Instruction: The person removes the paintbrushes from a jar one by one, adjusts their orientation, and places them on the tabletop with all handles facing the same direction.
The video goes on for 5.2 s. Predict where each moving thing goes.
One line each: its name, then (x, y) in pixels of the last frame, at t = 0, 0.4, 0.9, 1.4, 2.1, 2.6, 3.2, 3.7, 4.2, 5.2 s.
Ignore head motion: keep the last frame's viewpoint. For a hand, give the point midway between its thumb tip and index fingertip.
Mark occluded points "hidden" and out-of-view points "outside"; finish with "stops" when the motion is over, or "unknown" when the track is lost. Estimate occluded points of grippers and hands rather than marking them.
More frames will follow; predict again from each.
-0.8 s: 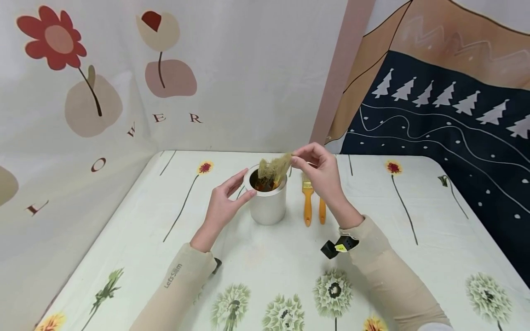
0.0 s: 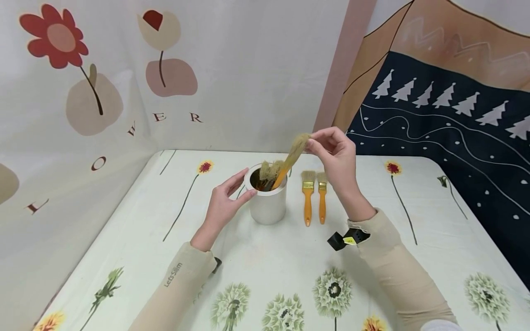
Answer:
wide orange-handled paintbrush: (287, 164) (297, 155) (317, 149) (331, 156) (343, 166) (345, 172) (341, 183) (340, 189) stops
right hand: (302, 139) (319, 125) (340, 114) (347, 123) (350, 134) (350, 144) (346, 155) (343, 162) (338, 168) (341, 164)

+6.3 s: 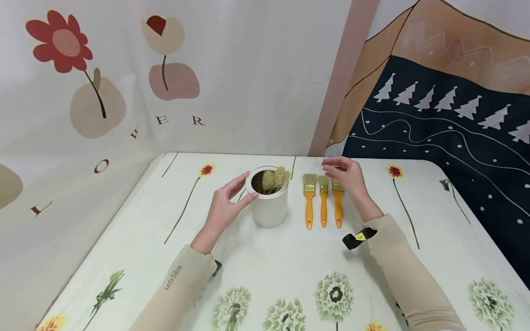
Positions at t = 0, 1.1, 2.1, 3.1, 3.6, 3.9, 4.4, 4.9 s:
narrow orange-handled paintbrush: hidden (281, 181) (279, 182) (292, 163) (306, 154) (316, 151) (329, 154) (338, 161)
right hand: (317, 163) (282, 175) (280, 175) (302, 142) (322, 121) (334, 116) (346, 119) (350, 130)

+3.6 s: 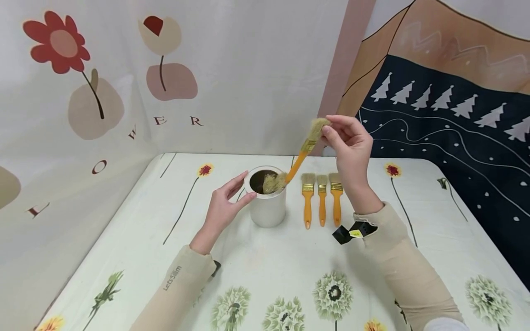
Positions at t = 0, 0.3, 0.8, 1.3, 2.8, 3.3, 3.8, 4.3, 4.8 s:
narrow orange-handled paintbrush: (304, 154) (314, 150) (326, 153) (335, 160) (354, 190) (352, 194) (350, 196) stops
right hand: (320, 121) (331, 115) (343, 118) (348, 129) (353, 162) (352, 170) stops

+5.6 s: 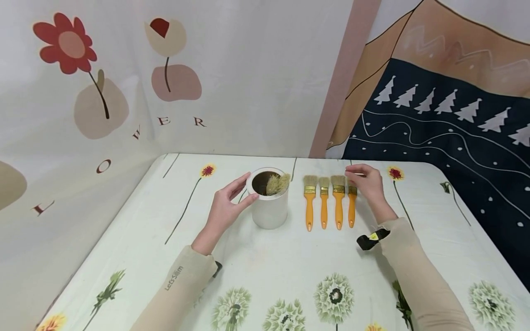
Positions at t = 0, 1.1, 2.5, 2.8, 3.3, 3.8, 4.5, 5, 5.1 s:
wide orange-handled paintbrush: hidden hidden (278, 185) (277, 182) (288, 167) (312, 152) (340, 158) (360, 164) (362, 167)
right hand: (341, 170) (305, 168) (278, 178) (282, 168) (302, 143) (333, 121) (360, 126) (376, 135) (378, 138)

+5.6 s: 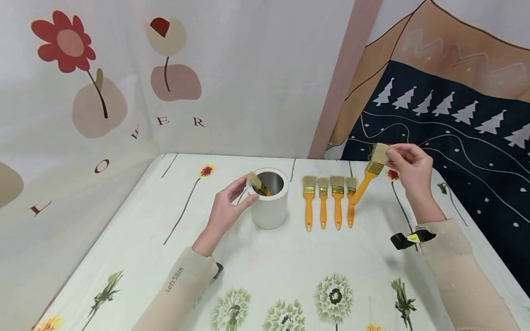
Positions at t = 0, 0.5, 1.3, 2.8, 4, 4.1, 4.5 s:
wide orange-handled paintbrush: (369, 176) (370, 185) (366, 200) stops
right hand: (382, 148) (376, 159) (368, 180) (343, 155) (259, 160) (255, 163) (246, 172)

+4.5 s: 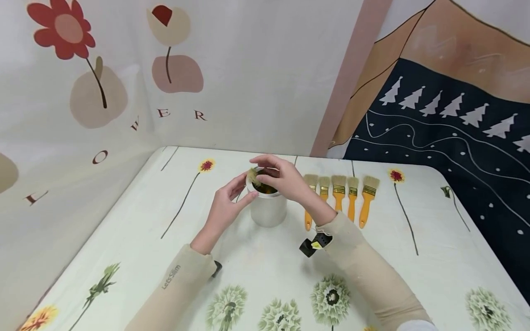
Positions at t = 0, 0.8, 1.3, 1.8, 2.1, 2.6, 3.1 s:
narrow orange-handled paintbrush: (259, 185) (259, 184) (265, 173) (295, 152) (327, 152) (372, 164) (383, 181)
right hand: (246, 170) (248, 176) (265, 152) (306, 120) (339, 118) (381, 130) (390, 150)

